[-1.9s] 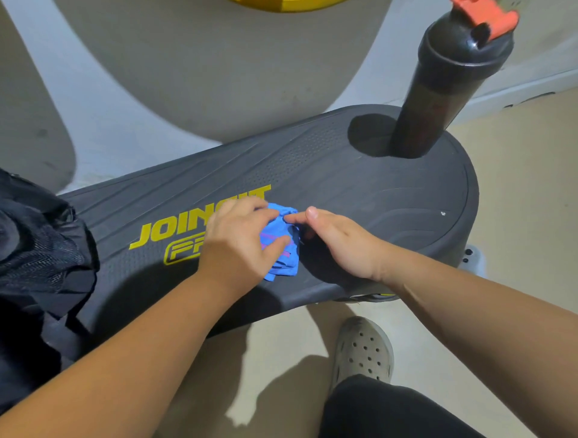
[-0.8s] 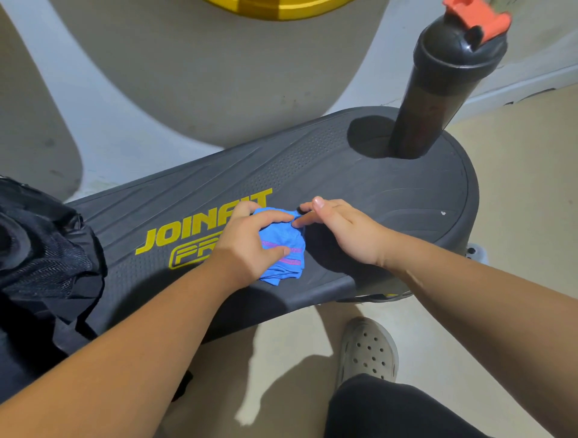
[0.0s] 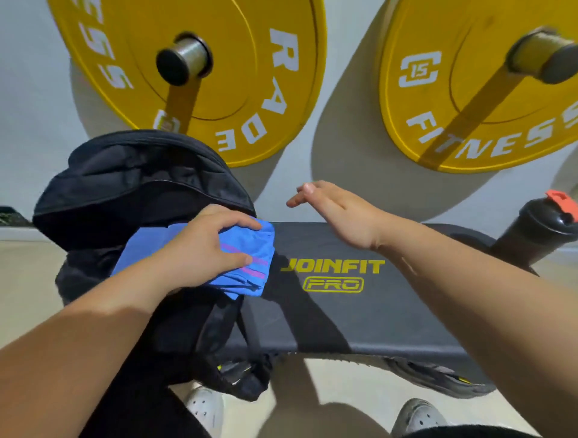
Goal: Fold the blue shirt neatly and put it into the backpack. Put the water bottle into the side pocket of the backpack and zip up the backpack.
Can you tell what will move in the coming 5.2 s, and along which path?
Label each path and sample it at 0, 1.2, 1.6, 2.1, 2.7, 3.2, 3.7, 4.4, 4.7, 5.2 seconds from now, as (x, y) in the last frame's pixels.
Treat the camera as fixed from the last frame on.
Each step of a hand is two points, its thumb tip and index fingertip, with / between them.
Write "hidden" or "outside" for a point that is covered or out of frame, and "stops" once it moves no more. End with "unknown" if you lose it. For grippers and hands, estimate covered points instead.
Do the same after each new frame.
blue shirt with pink stripes: (240, 257) (171, 276) (195, 259) (194, 266) (210, 268) (191, 265) (199, 260) stops
black shaker bottle with orange cap: (536, 235) (536, 235) (536, 235) (536, 235) (536, 235) (536, 235) (536, 235) (521, 231) (507, 236) (396, 222)
black backpack: (154, 262) (162, 248) (162, 246) (165, 248) (165, 248) (170, 244) stops
left hand: (249, 260)/(259, 229) (182, 288)/(204, 271) (209, 258)/(209, 239) (202, 262)/(209, 243) (208, 269)/(221, 239) (203, 245)/(210, 237) (370, 242)/(364, 223) (557, 221)/(560, 190) (540, 226)/(551, 190) (439, 216)/(437, 174)
right hand: (304, 185)/(287, 208) (196, 128)/(188, 155) (201, 133)/(192, 157) (199, 141)/(192, 160) (203, 151)/(197, 163) (240, 182)/(232, 205) (442, 206)/(426, 229) (573, 233)/outside (551, 237)/outside (438, 214)/(443, 183)

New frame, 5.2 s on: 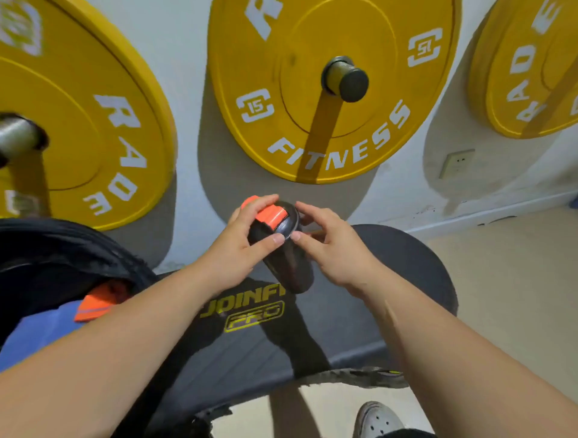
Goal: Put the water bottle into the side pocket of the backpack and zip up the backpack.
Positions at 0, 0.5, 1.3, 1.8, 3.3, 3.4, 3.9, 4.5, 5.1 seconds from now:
black shaker bottle with orange cap: (282, 244) (124, 240) (102, 263) (65, 267) (60, 273) (63, 273) (62, 271) (86, 274) (132, 289)
black backpack: (68, 307) (68, 307) (8, 359) (7, 355) (24, 347) (27, 346) (26, 343) (37, 341) (37, 350)
left hand: (286, 238)/(281, 198) (121, 242)/(84, 193) (99, 269)/(71, 219) (48, 263)/(4, 218) (43, 263)/(14, 218) (50, 263)/(20, 217) (50, 267)/(33, 219) (80, 260)/(71, 216) (141, 293)/(135, 255)
right hand: (292, 234)/(295, 203) (165, 290)/(166, 275) (94, 343)/(90, 321) (123, 320)/(140, 329) (167, 294)/(173, 302) (159, 299)/(167, 300) (152, 307)/(147, 281) (175, 312)/(154, 294) (163, 296)/(158, 275)

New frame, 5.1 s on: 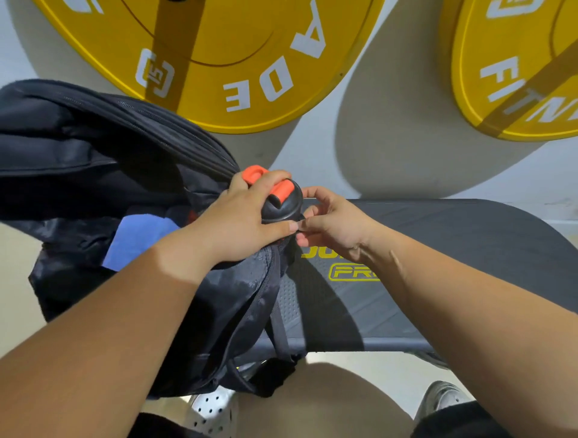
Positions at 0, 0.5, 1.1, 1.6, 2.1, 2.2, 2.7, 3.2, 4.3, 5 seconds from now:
black shaker bottle with orange cap: (282, 213) (289, 201) (359, 205) (352, 204) (331, 205) stops
black backpack: (154, 248) (161, 240) (228, 243) (233, 272) (205, 285) (194, 294) (194, 295) (187, 297) (195, 283) (228, 273)
left hand: (294, 220)/(292, 173) (296, 194)/(288, 149) (374, 204)/(368, 163) (315, 240)/(316, 216) (83, 261)/(97, 252) (104, 260)/(116, 262) (132, 264)/(146, 263) (111, 251)/(122, 265) (164, 223)/(160, 221) (239, 203)/(232, 198)
right hand: (298, 229)/(294, 203) (312, 208)/(305, 183) (378, 209)/(377, 190) (367, 188)/(368, 159) (90, 277)/(67, 250) (9, 254)/outside (157, 225)/(133, 195) (108, 262)/(124, 229) (146, 203)/(150, 204) (226, 186)/(268, 196)

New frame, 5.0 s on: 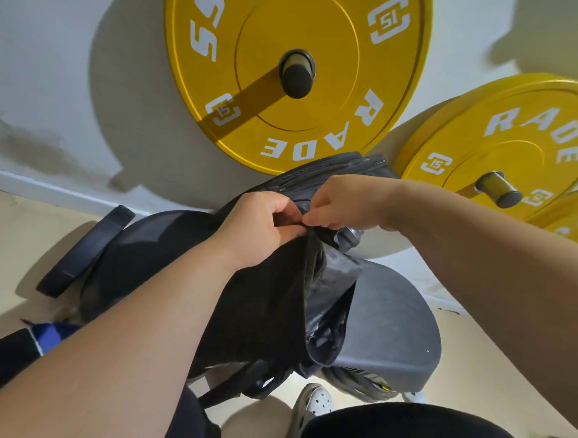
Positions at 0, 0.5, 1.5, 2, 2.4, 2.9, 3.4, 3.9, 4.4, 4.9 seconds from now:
black backpack: (284, 271) (280, 280) (276, 276) (293, 302) (304, 293) (306, 297) (284, 292) (303, 316) (290, 305) (301, 309)
left hand: (306, 229)/(304, 224) (288, 236)/(290, 226) (266, 224)/(266, 211) (297, 264)/(289, 263) (300, 241)/(290, 224) (310, 228)/(297, 223) (271, 195)/(270, 182) (336, 264)/(326, 252) (293, 258)/(289, 256) (345, 293)/(343, 283)
right hand: (303, 216)/(323, 230) (308, 223)/(330, 240) (313, 213)/(329, 238) (315, 251)/(334, 271) (364, 218)/(375, 250) (359, 219)/(365, 244) (330, 205)/(329, 240) (337, 243)/(340, 270) (346, 264)/(351, 290) (341, 283)/(355, 307)

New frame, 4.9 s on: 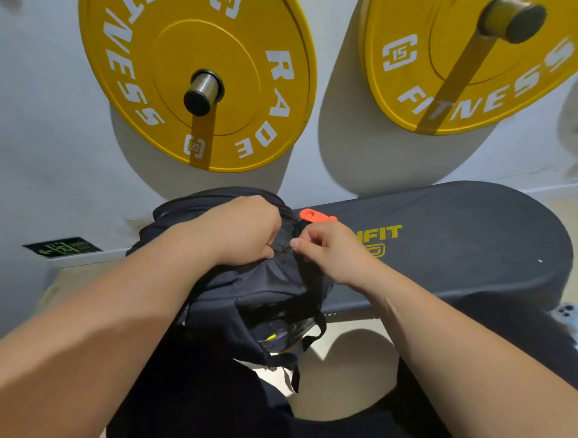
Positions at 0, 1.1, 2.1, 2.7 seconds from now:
black backpack: (239, 275) (233, 271) (232, 281) (227, 278)
left hand: (278, 251)/(266, 245) (297, 245)/(286, 245) (249, 230)/(247, 206) (215, 194)/(211, 197)
right hand: (293, 241)/(309, 256) (320, 253)/(330, 272) (279, 254)/(288, 239) (265, 212)/(264, 188)

